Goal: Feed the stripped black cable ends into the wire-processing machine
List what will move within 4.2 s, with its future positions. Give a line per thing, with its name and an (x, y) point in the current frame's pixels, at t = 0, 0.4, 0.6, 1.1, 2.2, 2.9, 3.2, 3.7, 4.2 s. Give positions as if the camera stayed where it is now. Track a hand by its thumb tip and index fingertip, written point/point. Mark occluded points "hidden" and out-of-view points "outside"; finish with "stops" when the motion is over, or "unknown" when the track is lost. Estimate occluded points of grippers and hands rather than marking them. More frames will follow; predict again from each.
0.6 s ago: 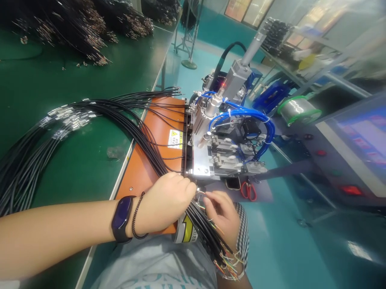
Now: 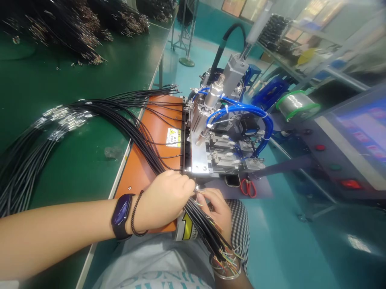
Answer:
bundle of black cables: (109, 112) (111, 113) (115, 115) (118, 115) (118, 115) (115, 114) (113, 113) (112, 113) (115, 112)
left hand: (187, 191)/(185, 196) (181, 196)/(188, 195) (182, 195)/(193, 190) (182, 197)/(197, 190) (185, 194)/(191, 193) (181, 192)/(182, 197) (178, 197)/(179, 199) stops
right hand: (200, 194)/(195, 195) (201, 191)/(197, 193) (200, 190)/(201, 195) (202, 188)/(201, 192) (201, 189)/(197, 182) (201, 184)/(199, 188) (203, 186)/(200, 186) (204, 192)/(201, 186) (194, 209)/(189, 202)

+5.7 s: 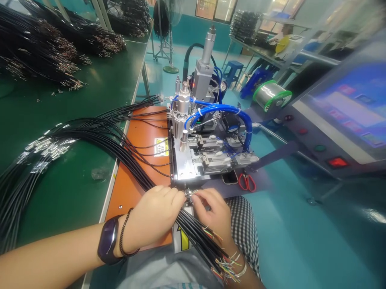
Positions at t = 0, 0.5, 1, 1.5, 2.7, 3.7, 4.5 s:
left hand: (174, 203)/(177, 207) (175, 206)/(182, 205) (174, 203)/(189, 197) (175, 202)/(188, 197) (176, 202)/(184, 199) (170, 214)/(176, 206) (172, 213)/(176, 211)

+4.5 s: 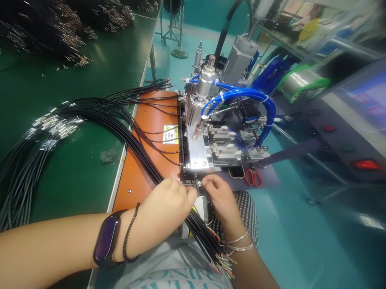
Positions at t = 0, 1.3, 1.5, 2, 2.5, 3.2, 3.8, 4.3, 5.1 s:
bundle of black cables: (101, 115) (126, 113) (126, 113) (108, 110) (110, 114) (109, 115) (108, 115) (108, 116) (113, 116)
left hand: (181, 200)/(185, 199) (177, 193)/(186, 191) (178, 195)/(192, 190) (180, 193)/(193, 187) (183, 191)/(187, 194) (184, 192)/(187, 198) (178, 195)/(194, 190) (183, 190)/(194, 185) (181, 190)/(200, 184)
right hand: (203, 181)/(204, 182) (202, 194)/(199, 191) (200, 193)/(198, 191) (192, 188)/(192, 188) (208, 189)/(206, 188) (205, 189)/(199, 192) (202, 186)/(199, 189) (206, 185)/(204, 189) (206, 180)/(203, 181)

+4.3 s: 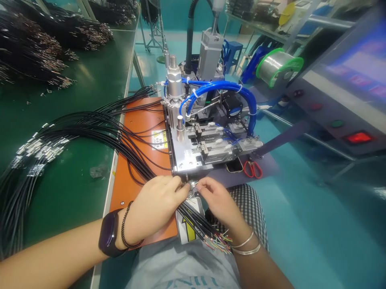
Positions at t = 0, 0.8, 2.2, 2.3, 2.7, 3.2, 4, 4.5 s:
bundle of black cables: (84, 133) (89, 132) (85, 134) (86, 133) (83, 132) (76, 134) (79, 131) (80, 132)
left hand: (176, 195)/(187, 188) (174, 195)/(193, 185) (172, 207)/(175, 201) (172, 205)/(176, 196) (172, 206)/(176, 199) (166, 200)/(177, 186) (173, 193)/(182, 194) (174, 193)/(178, 196)
right hand: (199, 185)/(198, 190) (198, 181)/(196, 182) (198, 181)/(197, 181) (200, 184)/(197, 183) (198, 193)/(194, 186) (197, 195)/(193, 196) (202, 189)/(198, 187) (193, 192)/(190, 194)

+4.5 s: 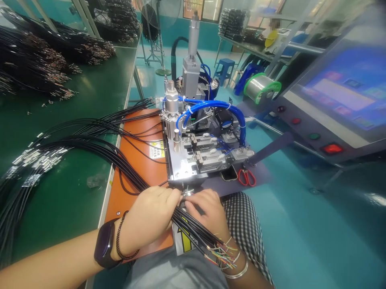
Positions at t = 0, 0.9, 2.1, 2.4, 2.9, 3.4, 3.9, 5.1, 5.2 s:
left hand: (170, 202)/(174, 205) (171, 202)/(178, 202) (172, 204)/(187, 196) (172, 205)/(189, 195) (175, 204)/(181, 202) (170, 207)/(176, 209) (168, 209)/(172, 209) (163, 207)/(171, 204) (166, 210)/(173, 212)
right hand: (189, 201)/(186, 203) (191, 195)/(188, 196) (193, 193)/(195, 197) (193, 191)/(193, 195) (193, 191)/(187, 188) (194, 190)/(193, 193) (191, 190)/(194, 195) (192, 217)/(183, 213) (190, 214)/(182, 212)

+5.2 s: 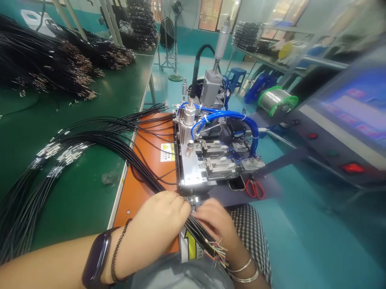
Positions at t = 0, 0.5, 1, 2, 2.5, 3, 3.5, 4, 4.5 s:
left hand: (175, 213)/(181, 215) (176, 210)/(182, 215) (173, 215)/(180, 218) (181, 214)/(185, 216) (181, 209)/(194, 202) (183, 203)/(182, 209) (178, 207)/(180, 213) (181, 204)/(194, 202) (180, 208)/(195, 202)
right hand: (198, 220)/(191, 216) (200, 221)/(195, 219) (196, 217)/(194, 216) (200, 210)/(196, 211) (206, 212)/(200, 208) (199, 211)/(194, 209) (198, 206)/(192, 207) (199, 199)/(201, 205) (202, 201)/(202, 203)

